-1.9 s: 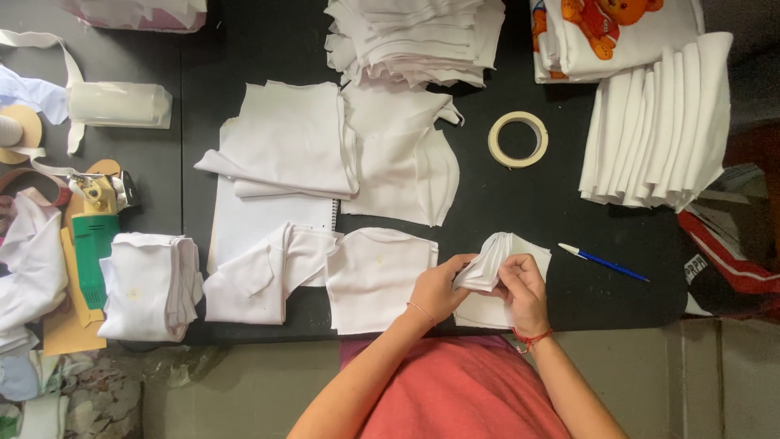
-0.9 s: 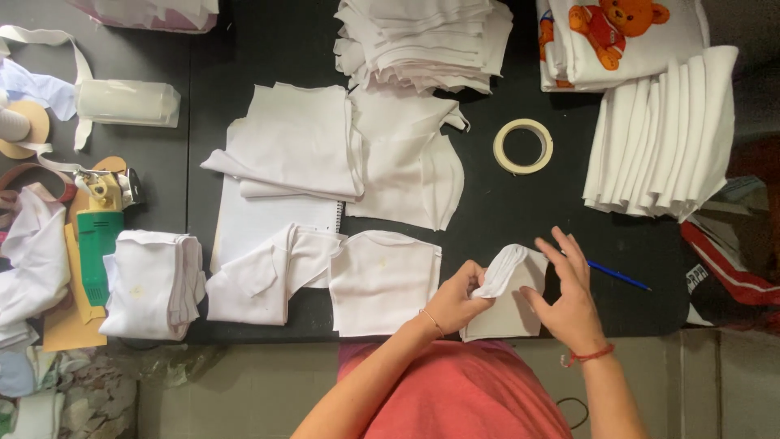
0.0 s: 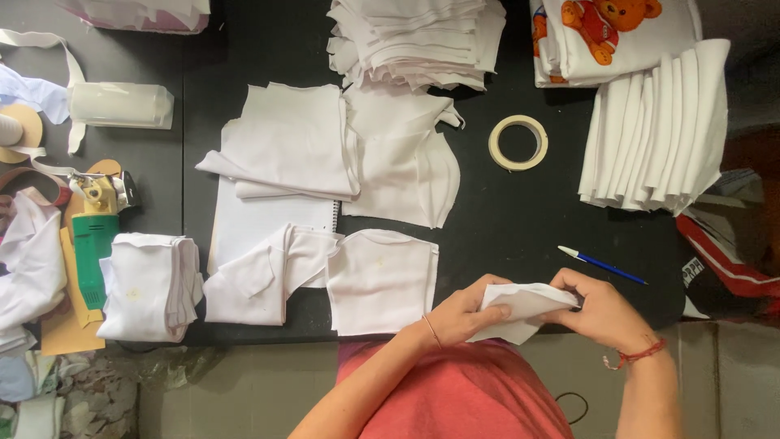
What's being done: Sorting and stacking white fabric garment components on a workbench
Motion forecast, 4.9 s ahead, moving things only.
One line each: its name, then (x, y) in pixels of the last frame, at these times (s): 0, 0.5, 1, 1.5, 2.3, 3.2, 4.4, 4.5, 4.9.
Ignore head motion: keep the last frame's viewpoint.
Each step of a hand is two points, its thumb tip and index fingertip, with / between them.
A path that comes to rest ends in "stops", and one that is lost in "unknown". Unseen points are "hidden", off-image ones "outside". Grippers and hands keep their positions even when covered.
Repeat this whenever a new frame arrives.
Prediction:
stack of plain white sleeve pieces: (522, 309) (527, 291) stops
left hand: (506, 309)/(513, 292) (487, 284)/(496, 252) (428, 280)/(445, 278) (426, 292)/(420, 257) (388, 277)/(381, 262) (395, 280)/(389, 274) (397, 278)/(397, 272) stops
right hand: (540, 316)/(554, 309) (580, 266)/(565, 243) (501, 288)/(512, 257) (483, 278)/(486, 256) (395, 305)/(394, 279) (439, 258)/(437, 249) (398, 286)/(397, 271) (400, 285)/(398, 267) (413, 273)/(414, 256)

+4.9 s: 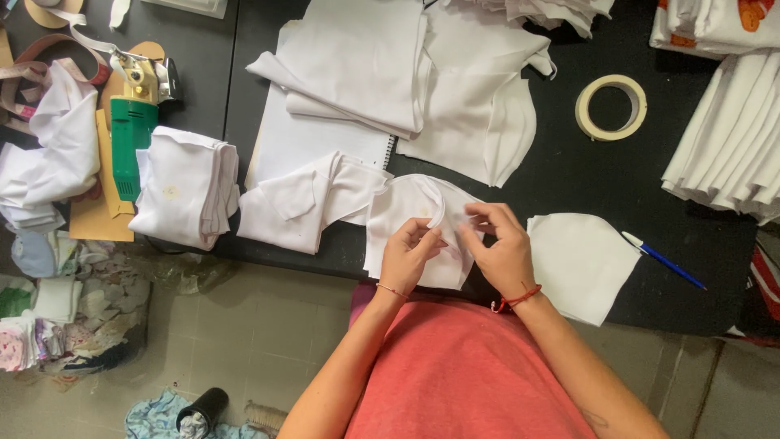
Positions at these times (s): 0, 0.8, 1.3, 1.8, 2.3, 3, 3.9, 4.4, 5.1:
left hand: (438, 229)/(438, 224) (441, 228)/(445, 226) (445, 229)/(448, 228) (439, 230)/(442, 230) (436, 232)/(442, 223) (391, 240)/(398, 227) (390, 230)/(395, 227) stops
right hand: (463, 226)/(468, 208) (469, 225)/(463, 219) (459, 234)/(454, 226) (492, 218)/(488, 214) (465, 236)/(473, 221) (457, 231)/(472, 239) (468, 227)/(465, 221) stops

